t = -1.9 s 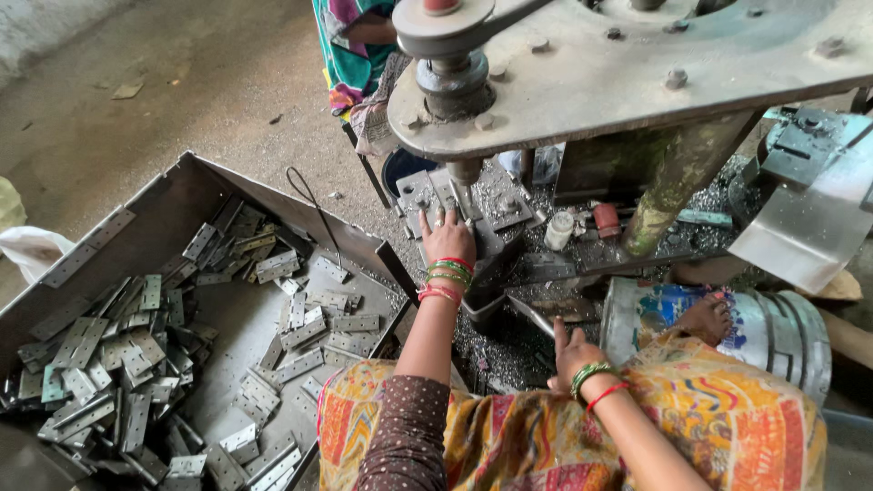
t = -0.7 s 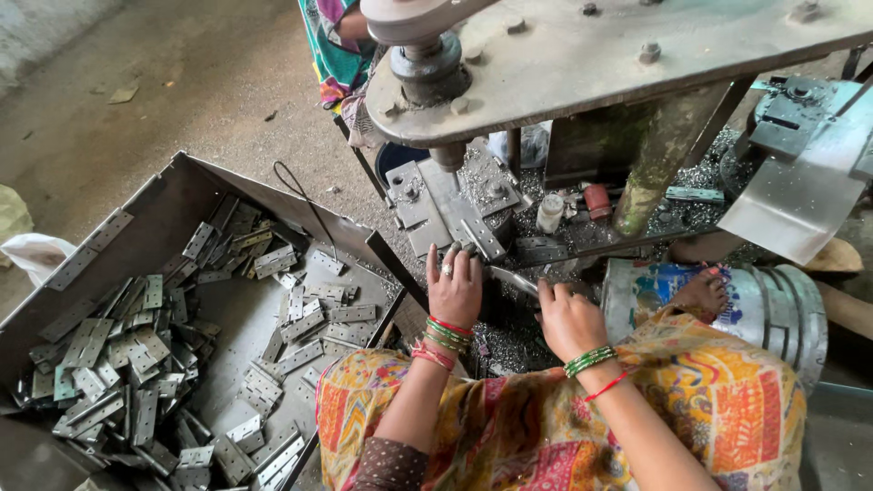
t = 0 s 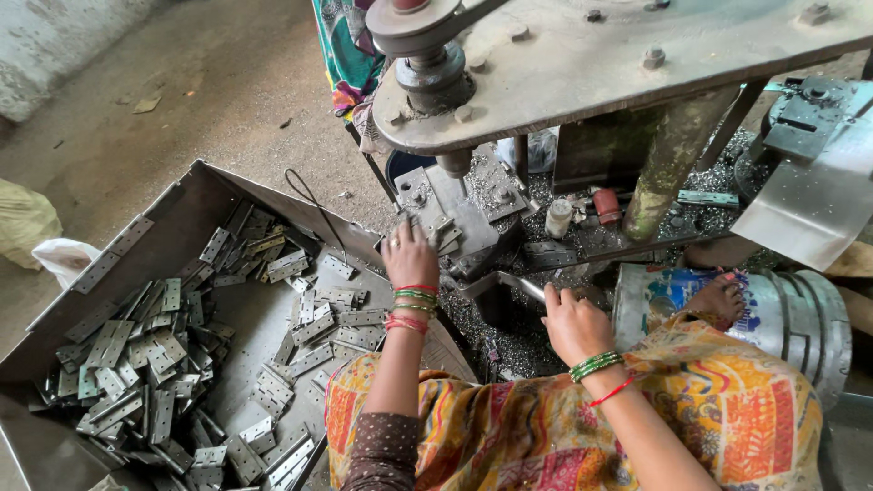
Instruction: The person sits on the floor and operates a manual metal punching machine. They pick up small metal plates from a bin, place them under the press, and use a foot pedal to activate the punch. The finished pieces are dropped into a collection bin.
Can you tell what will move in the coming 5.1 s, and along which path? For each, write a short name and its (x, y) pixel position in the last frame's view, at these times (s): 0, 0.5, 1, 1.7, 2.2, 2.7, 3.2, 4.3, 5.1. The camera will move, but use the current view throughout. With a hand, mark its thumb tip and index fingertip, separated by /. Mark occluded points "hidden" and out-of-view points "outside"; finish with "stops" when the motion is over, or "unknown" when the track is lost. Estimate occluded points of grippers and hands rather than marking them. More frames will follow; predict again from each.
metal press lever handle: (525, 288) (523, 290) (530, 307) (525, 289) (525, 289) (537, 294) (538, 276) (520, 292) (529, 312)
perforated steel hinge: (439, 236) (461, 224) (456, 218) (450, 202) (445, 192) (441, 187) (441, 187) (441, 187) (432, 185)
perforated steel hinge: hidden hidden hidden hidden hidden hidden (316, 370) (435, 231) (454, 223)
left hand: (435, 242)/(416, 225) (485, 243)/(464, 236) (475, 236)/(459, 233) (460, 226)/(455, 222) (467, 223)/(460, 226) (424, 257)/(415, 240) (321, 369)/(315, 349) (437, 257)/(425, 234) (472, 244)/(459, 241)
right hand: (544, 320)/(551, 288) (543, 322)/(546, 288) (545, 366)/(557, 301) (544, 338)/(549, 286) (550, 335)/(549, 285) (556, 340)/(566, 298) (563, 309)/(568, 285) (540, 331)/(543, 293) (549, 366)/(558, 308)

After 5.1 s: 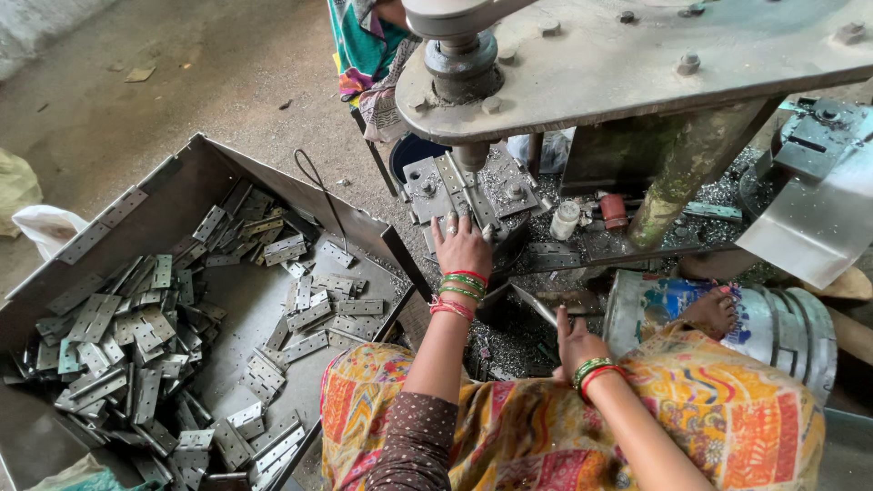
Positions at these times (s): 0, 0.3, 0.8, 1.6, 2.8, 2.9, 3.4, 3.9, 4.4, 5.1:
metal press lever handle: (539, 308) (535, 301) (535, 295) (542, 310) (539, 290) (538, 292) (537, 293) (535, 295) (534, 297) (542, 307)
perforated steel hinge: (471, 214) (469, 219) (463, 201) (452, 179) (451, 227) (449, 227) (474, 218) (469, 216) (462, 204) (452, 177)
left hand: (488, 236)/(473, 232) (485, 239)/(476, 240) (472, 227)/(470, 229) (471, 209)/(470, 213) (446, 244)/(442, 216) (456, 247)/(431, 228) (495, 227)/(472, 219) (488, 231)/(473, 232) (474, 229)/(470, 228) (471, 212)/(469, 211)
right hand: (555, 363)/(568, 307) (553, 349)/(563, 298) (552, 348)/(562, 296) (558, 366)/(569, 302) (553, 323)/(563, 295) (552, 322)/(563, 295) (556, 340)/(564, 297) (555, 346)/(562, 299) (550, 351)/(562, 298) (556, 375)/(570, 306)

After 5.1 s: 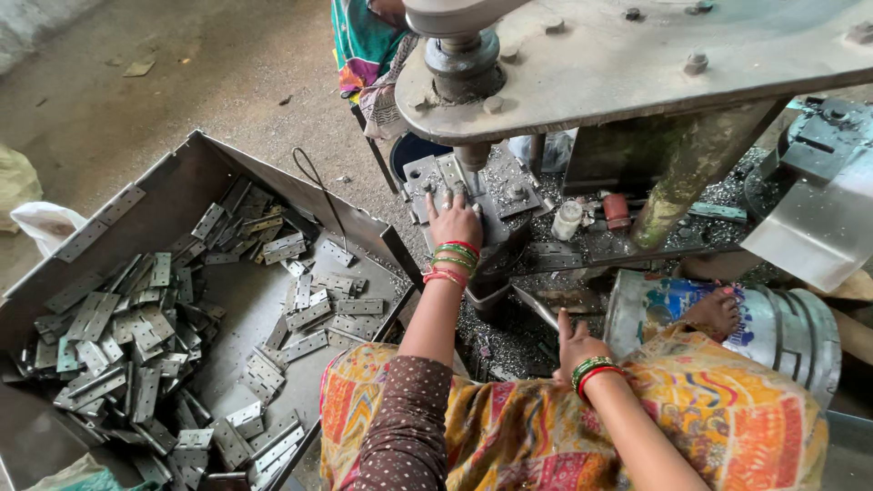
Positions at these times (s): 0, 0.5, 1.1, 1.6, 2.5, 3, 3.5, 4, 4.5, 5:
metal press lever handle: (539, 308) (551, 287) (559, 280) (553, 289) (534, 299) (541, 314) (538, 315) (540, 312) (540, 316) (537, 295)
perforated steel hinge: (450, 176) (477, 173) (477, 173) (477, 173) (458, 183) (454, 172) (450, 167) hidden hidden hidden
perforated steel hinge: (263, 372) (263, 372) (279, 355) (318, 373) (485, 226) (477, 217) (470, 208) (459, 181) (461, 187) (477, 215)
left hand: (468, 211)/(467, 210) (322, 300)/(316, 293) (306, 368)/(279, 340) (325, 368)/(325, 359) (488, 252)/(475, 233) (481, 246)/(474, 236) (481, 230)/(473, 232) (473, 216)/(469, 223) (473, 219)/(470, 222) (484, 258)/(484, 252)
right hand: (551, 376)/(567, 307) (566, 321)/(579, 294) (574, 312)/(587, 290) (567, 326)/(575, 290) (551, 336)/(559, 299) (561, 376)/(570, 317) (549, 382)/(566, 316) (553, 374)/(569, 309) (554, 375)/(566, 312) (553, 341)/(563, 298)

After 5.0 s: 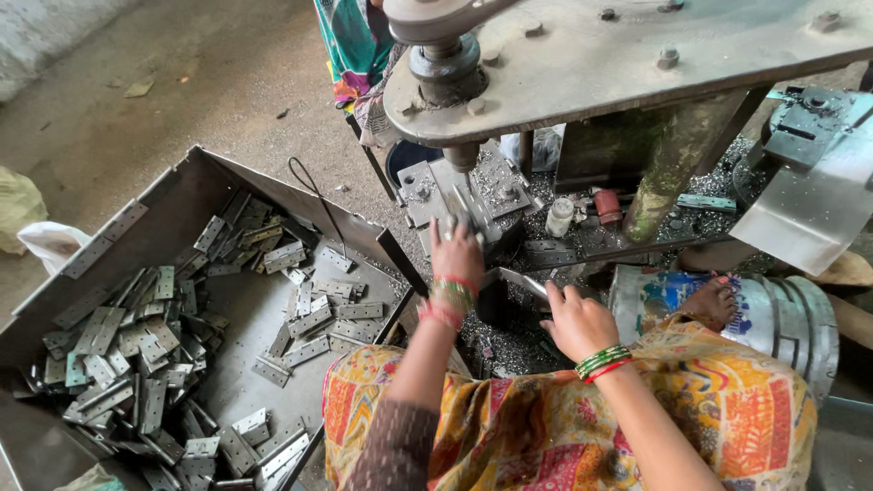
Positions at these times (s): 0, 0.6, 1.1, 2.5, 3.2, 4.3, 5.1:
metal press lever handle: (528, 284) (528, 284) (528, 285) (530, 285) (537, 303) (536, 282) (531, 291)
perforated steel hinge: (460, 209) (457, 209) (468, 223) (456, 197) (448, 178) stops
perforated steel hinge: (359, 311) (359, 311) (359, 311) (359, 311) (359, 311) (374, 288) (427, 220)
left hand: (475, 251)/(475, 246) (465, 225)/(462, 215) (477, 254)/(454, 238) (468, 228)/(466, 225) (469, 217)/(467, 215) (374, 294)/(379, 282) (451, 248)/(433, 212)
right hand: (546, 327)/(553, 285) (548, 319)/(555, 285) (546, 318)/(554, 285) (549, 341)/(555, 285) (552, 371)/(566, 299) (553, 318)/(559, 282) (549, 328)/(555, 292)

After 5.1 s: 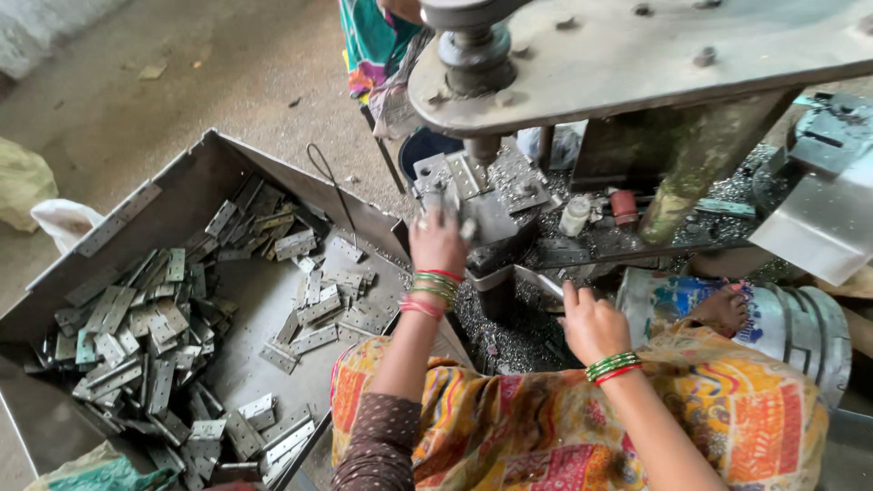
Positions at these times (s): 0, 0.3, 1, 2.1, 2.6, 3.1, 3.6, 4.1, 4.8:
metal press lever handle: (544, 284) (543, 285) (544, 302) (543, 290) stops
perforated steel hinge: (445, 207) (490, 220) (476, 208) (465, 187) (463, 176) (522, 248) (471, 211) (486, 214) (483, 213)
left hand: (466, 238)/(449, 201) (510, 246)/(490, 237) (492, 233)/(481, 228) (475, 219)/(476, 217) (476, 206)/(473, 214) (519, 264)/(512, 253) (480, 232)/(460, 213) (500, 238)/(485, 230) (493, 236)/(485, 234)
right hand: (561, 321)/(569, 285) (567, 318)/(568, 285) (559, 357)/(572, 299) (557, 343)/(567, 287) (558, 344)/(569, 289) (560, 314)/(572, 287) (563, 315)/(572, 284) (561, 315)/(567, 282) (561, 338)/(572, 288)

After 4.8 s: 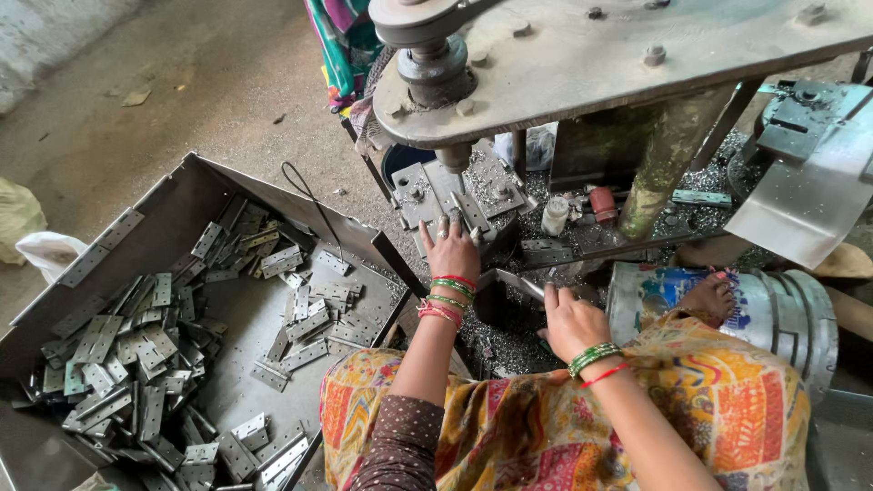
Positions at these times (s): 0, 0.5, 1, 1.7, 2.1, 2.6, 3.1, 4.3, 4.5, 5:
metal press lever handle: (525, 286) (525, 288) (525, 283) (534, 302) (538, 278) (536, 281) (532, 282) (527, 284) stops
perforated steel hinge: (462, 215) (457, 211) (453, 192) (445, 177) stops
perforated steel hinge: (307, 323) (307, 323) (307, 323) (307, 323) (307, 323) (320, 302) (319, 302) (440, 225) (441, 229) (478, 220)
left hand: (474, 238)/(466, 236) (470, 234)/(466, 236) (465, 229)/(464, 229) (463, 210)/(460, 215) (399, 236)/(390, 224) (316, 309)/(322, 295) (326, 310)/(327, 304) (448, 257)/(441, 221) (440, 260)/(445, 241) (492, 240)/(484, 222)
right hand: (546, 336)/(555, 286) (541, 333)/(555, 292) (541, 333)/(553, 285) (547, 358)/(560, 299) (554, 321)/(560, 280) (554, 323)/(561, 285) (550, 322)/(557, 282) stops

